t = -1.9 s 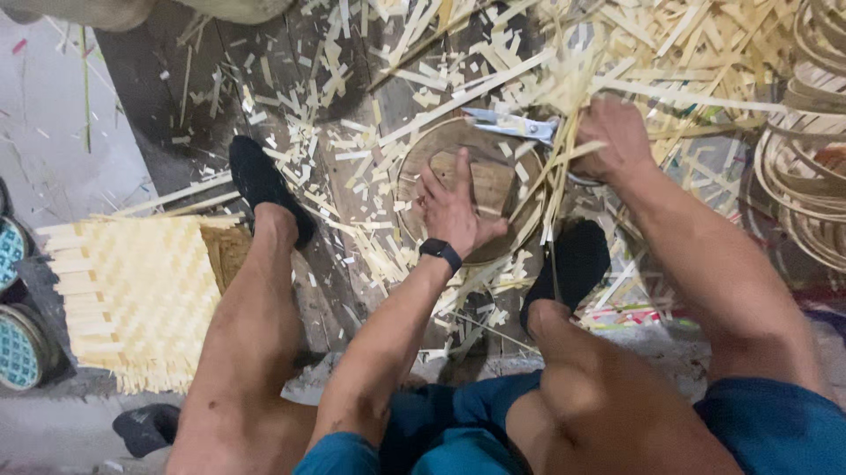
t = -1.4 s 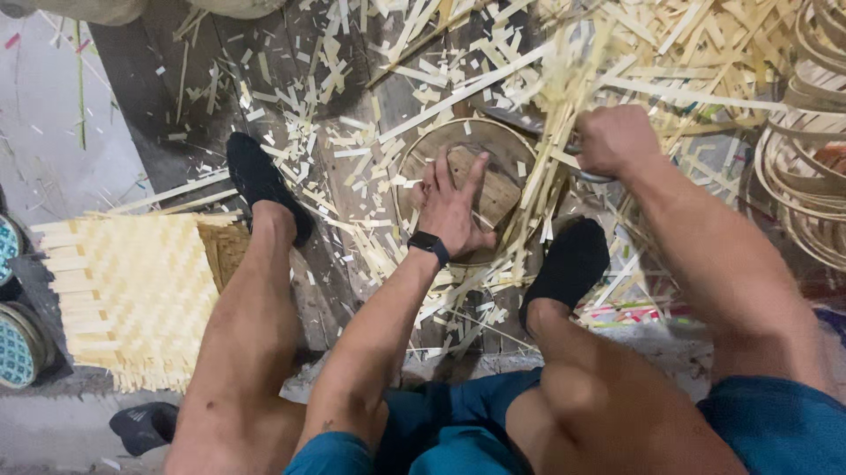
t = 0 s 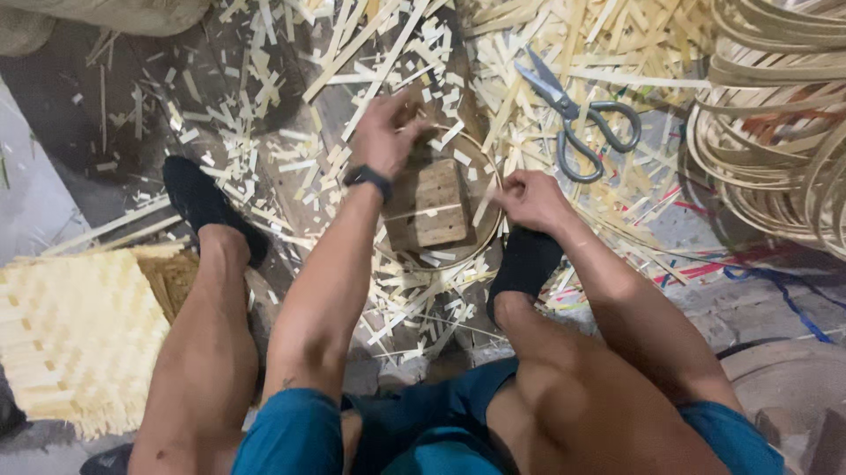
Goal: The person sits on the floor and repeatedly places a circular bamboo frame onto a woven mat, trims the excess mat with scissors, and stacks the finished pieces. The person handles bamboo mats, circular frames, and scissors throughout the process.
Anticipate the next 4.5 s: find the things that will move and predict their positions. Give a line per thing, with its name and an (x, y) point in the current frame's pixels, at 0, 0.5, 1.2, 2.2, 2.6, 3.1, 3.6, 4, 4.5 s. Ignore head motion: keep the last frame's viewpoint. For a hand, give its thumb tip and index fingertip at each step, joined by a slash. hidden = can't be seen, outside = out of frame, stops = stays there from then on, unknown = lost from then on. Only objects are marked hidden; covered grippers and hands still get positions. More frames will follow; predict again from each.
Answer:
round woven bamboo tray: (431, 197) (426, 196) (431, 159) (397, 128) (301, 132) (408, 150) (445, 95) outside outside
round wooden mold with block handle: (431, 201) (423, 200) (420, 165) (367, 231) (424, 204) (477, 198) (361, 333) stops
left hand: (419, 123)/(403, 99) (361, 189)/(356, 188) (392, 213)/(396, 218) (339, 146)/(341, 132) (162, 124)/(207, 131) (317, 114)/(321, 114) (430, 206)/(454, 173) outside outside
right hand: (491, 195)/(507, 197) (495, 199)/(502, 198) (491, 198)/(493, 202) (487, 191)/(492, 111) (522, 181)/(484, 156) (530, 197)/(528, 206) (534, 192)/(538, 184) (533, 181)/(536, 177) (536, 182)/(539, 177)

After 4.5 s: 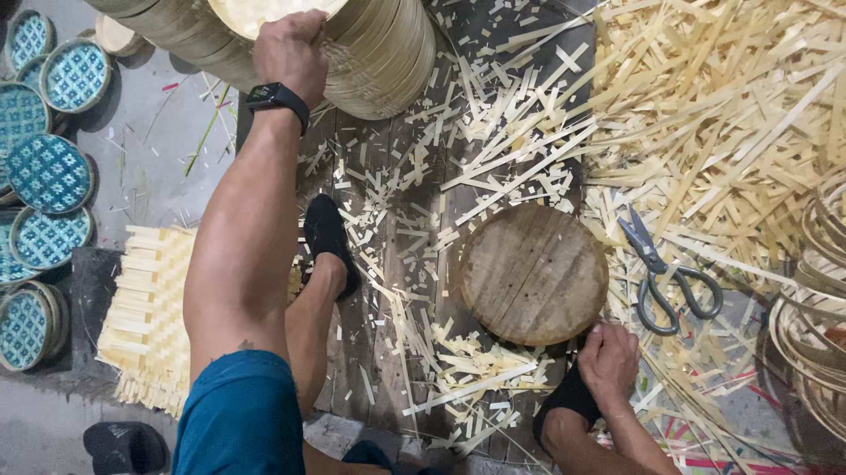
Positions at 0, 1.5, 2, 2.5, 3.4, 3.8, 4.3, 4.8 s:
square woven bamboo mat: (152, 313) (423, 229) (524, 250) (511, 239) (527, 258) stops
thin bamboo hoop: hidden hidden hidden hidden (683, 252) (582, 393) (543, 293) (551, 277)
left hand: (314, 33)/(325, 20) (411, 309)/(427, 279) (458, 269)/(443, 257) (458, 265)/(446, 256) (518, 217)/(548, 213) (513, 234)/(554, 280) (475, 257)/(490, 237) (442, 194)/(439, 222)
right hand: (595, 329)/(598, 328) (590, 301)/(580, 306) (593, 297)/(596, 289) outside (609, 388)/(603, 357) (533, 299)/(548, 287) (587, 211)/(605, 193) (675, 234)/(660, 222)

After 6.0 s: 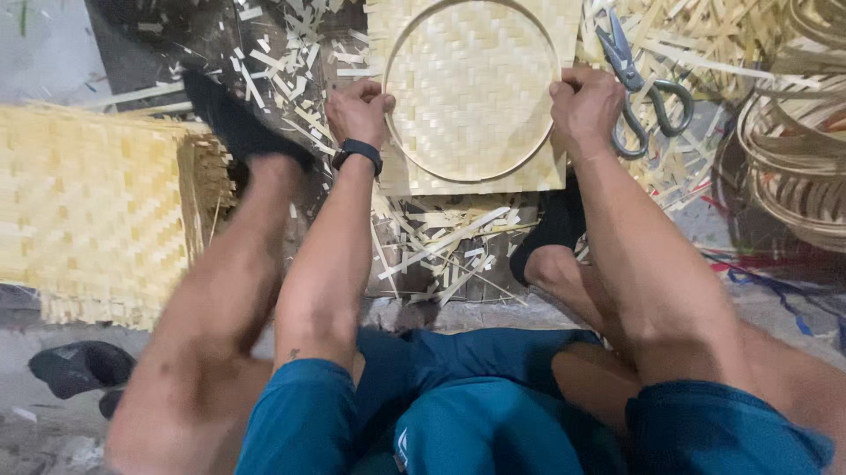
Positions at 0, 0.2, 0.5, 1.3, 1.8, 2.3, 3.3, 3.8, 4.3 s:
square woven bamboo mat: (472, 86) (472, 86) (472, 86) (472, 86) (490, 55) (475, 64) (453, 99) (443, 109) (445, 115)
thin bamboo hoop: (471, 90) (475, 87) (479, 92) (480, 105) (484, 91) (481, 91) (461, 103) stops
left hand: (387, 100)/(380, 88) (390, 104)/(382, 92) (394, 104)/(385, 96) (446, 27)/outside outside outside (429, 4)/outside (376, 94)/(383, 126) (376, 110)/(385, 127)
right hand: (557, 86)/(560, 75) (563, 76)/(568, 68) (567, 75)/(573, 73) (459, 196)/(449, 118) (437, 184)/(445, 122) (484, 57)/(507, 12) outside (366, 60)/(426, 50) (363, 90)/(384, 70)

